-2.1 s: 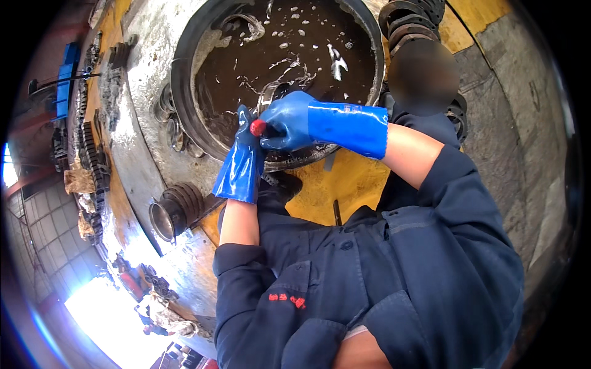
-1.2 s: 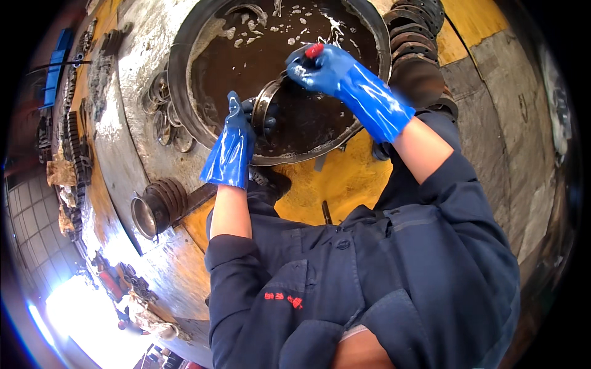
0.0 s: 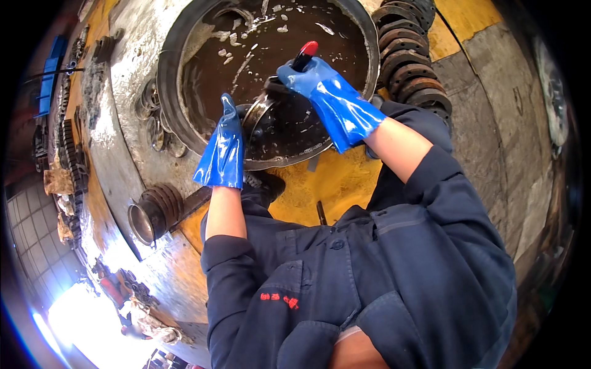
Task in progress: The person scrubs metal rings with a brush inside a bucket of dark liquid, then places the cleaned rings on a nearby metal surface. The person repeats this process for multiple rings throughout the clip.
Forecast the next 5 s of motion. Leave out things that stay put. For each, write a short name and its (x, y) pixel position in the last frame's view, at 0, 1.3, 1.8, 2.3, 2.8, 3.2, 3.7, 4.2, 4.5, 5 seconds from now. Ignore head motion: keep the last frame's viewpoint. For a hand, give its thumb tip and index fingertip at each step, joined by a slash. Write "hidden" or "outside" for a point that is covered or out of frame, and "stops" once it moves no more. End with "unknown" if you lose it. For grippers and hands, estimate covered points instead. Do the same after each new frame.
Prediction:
black brush with red-tipped handle: (292, 70) (274, 91) (279, 84) (294, 79) (250, 129) (280, 75) (302, 73) (301, 68) (252, 117) (252, 105)
large shiny steel ring: (262, 114) (256, 116) (258, 117) (265, 109) (243, 139) (258, 116) (268, 114) (263, 110) (241, 130) (242, 125)
left hand: (250, 104)/(249, 101) (257, 133)/(250, 126) (257, 138)/(248, 129) (258, 119)/(248, 101) (251, 124)/(244, 123) (255, 133)/(244, 129) (252, 135)/(238, 130) (263, 120)/(247, 105) (256, 112)/(256, 106) (261, 124)/(255, 113)
right hand: (279, 76)/(287, 78) (268, 98)/(270, 92) (269, 92)/(271, 94) (283, 83)/(290, 92) (252, 125)/(247, 114) (268, 85)/(270, 86) (288, 74)/(295, 82) (290, 69)/(295, 76) (251, 118)/(249, 110) (250, 107)/(251, 100)

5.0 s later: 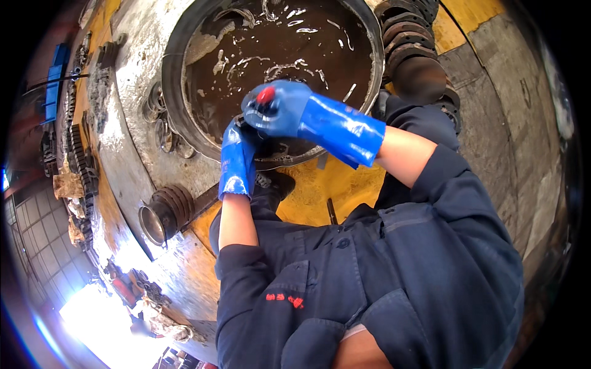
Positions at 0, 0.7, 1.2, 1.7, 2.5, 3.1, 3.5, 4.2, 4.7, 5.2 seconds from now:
black brush with red-tipped handle: (258, 105) (301, 71) (284, 89) (272, 70) (304, 73) (288, 83) (307, 57) (283, 94) (275, 107) (269, 114)
large shiny steel ring: (249, 125) (269, 111) (263, 111) (251, 109) (228, 90) (236, 97) (255, 107) (256, 106) (257, 110) (256, 116)
left hand: (268, 124)/(262, 113) (265, 118)/(250, 105) (264, 123)/(249, 116) (263, 117)/(257, 107) (204, 104)/(209, 120) (196, 109)/(213, 107) (213, 104)/(229, 109) (227, 100)/(243, 108) stops
right hand: (255, 108)/(256, 100) (291, 71)/(299, 78) (273, 95)/(274, 90) (266, 80)/(270, 76) (289, 78)/(301, 86) (276, 85)/(281, 83) (288, 64)/(294, 63) (271, 106)/(283, 106) (271, 122)/(279, 118) (273, 101)/(249, 94)

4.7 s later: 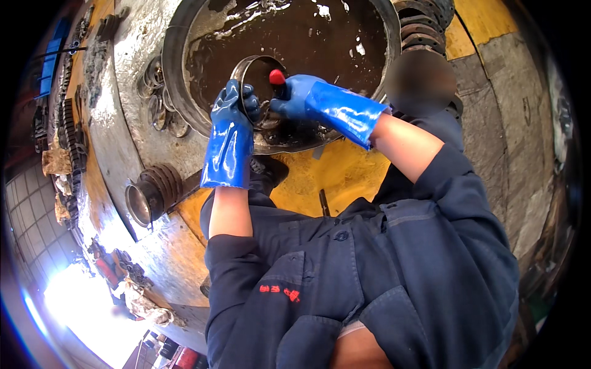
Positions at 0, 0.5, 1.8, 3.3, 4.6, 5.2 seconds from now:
black brush with red-tipped handle: (279, 90) (274, 97) (286, 89) (295, 71) (305, 55) (276, 82)
large shiny steel ring: (260, 91) (258, 98) (262, 86) (276, 106) (272, 101) (267, 105)
left hand: (230, 78)/(245, 89) (231, 82)/(245, 91) (230, 78)/(243, 88) (262, 98)/(258, 88) (260, 102)/(255, 96) (237, 93)/(244, 98)
right hand: (274, 105)/(282, 102) (278, 83)/(254, 73) (275, 89)/(277, 102) (287, 82)/(295, 81) (291, 59)/(300, 65) (262, 88)/(268, 94)

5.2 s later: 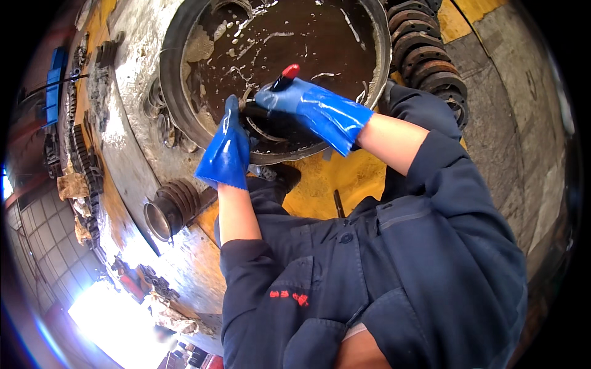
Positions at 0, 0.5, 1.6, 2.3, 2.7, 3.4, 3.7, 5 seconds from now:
black brush with red-tipped handle: (272, 92) (291, 117) (286, 86) (280, 131) (287, 92) (311, 50) (271, 50) (277, 91)
large shiny steel ring: (268, 115) (271, 115) (279, 109) (267, 114) (259, 115) (249, 107) (259, 111) (257, 105)
left hand: (237, 107)/(245, 111) (228, 102)/(243, 102) (244, 101)/(244, 101) (253, 103)/(257, 98) (240, 115)/(234, 122) (224, 110)/(229, 120) (240, 107)/(241, 119) (245, 103)/(245, 117)
right hand: (259, 100)/(267, 105) (293, 122)/(296, 115) (273, 90)/(278, 97) (281, 139)/(276, 134) (276, 99)/(279, 108) (291, 52)/(301, 59) (264, 44)/(269, 58) (279, 95)/(273, 80)

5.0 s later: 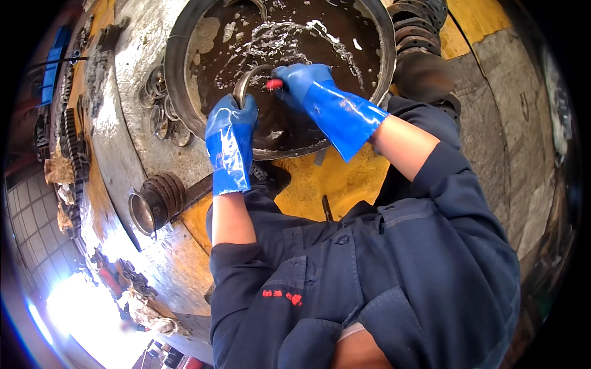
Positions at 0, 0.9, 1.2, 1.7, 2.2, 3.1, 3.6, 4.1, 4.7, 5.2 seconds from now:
black brush with red-tipped handle: (281, 89) (287, 74) (288, 87) (296, 75) (299, 68) (276, 80) (279, 104) (279, 95) (284, 93) (280, 89)
large shiny steel ring: (260, 101) (256, 85) (259, 82) (238, 68) (258, 84) (249, 96) (254, 90) (255, 99) (257, 93) (263, 101)
left hand: (250, 97)/(247, 112) (244, 89)/(236, 99) (241, 87)/(235, 95) (219, 85)/(225, 88) (243, 84)/(218, 62) (246, 83)/(241, 86) (251, 82)/(243, 84) (250, 85)/(244, 90) (256, 83)/(249, 86) (261, 87)/(256, 91)
right hand: (282, 93)/(278, 78) (279, 79)/(283, 71) (274, 87)/(274, 96) (274, 75)/(284, 84) (289, 73)/(295, 66) (274, 89)/(265, 75) (266, 107)/(267, 110) (279, 95)/(258, 79) (274, 99)/(279, 106) (282, 95)/(278, 86)

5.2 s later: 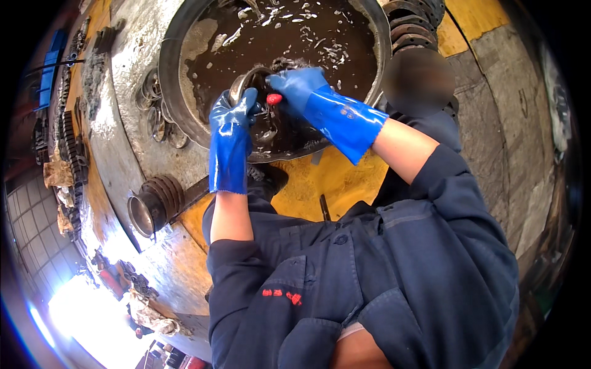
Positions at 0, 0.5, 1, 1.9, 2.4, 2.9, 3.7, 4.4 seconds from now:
black brush with red-tipped handle: (274, 90) (285, 80) (278, 97) (282, 92) (290, 82) (293, 55) (266, 78) (274, 95)
large shiny steel ring: (258, 103) (257, 99) (253, 97) (252, 90) (226, 79) (250, 84) (235, 99) (241, 93)
left hand: (255, 89)/(250, 93) (258, 89)/(251, 89) (254, 90)/(247, 90) (252, 86)/(244, 83) (194, 85)/(199, 83) (228, 90)/(211, 73) (229, 89)/(220, 86) (238, 87)/(228, 83)
right hand: (276, 96)/(272, 87) (275, 91)/(281, 86) (268, 105)/(277, 105) (271, 96)/(273, 100) (267, 82)/(281, 91) (279, 64)/(284, 58) (260, 84)/(250, 68) (268, 101)/(270, 92)

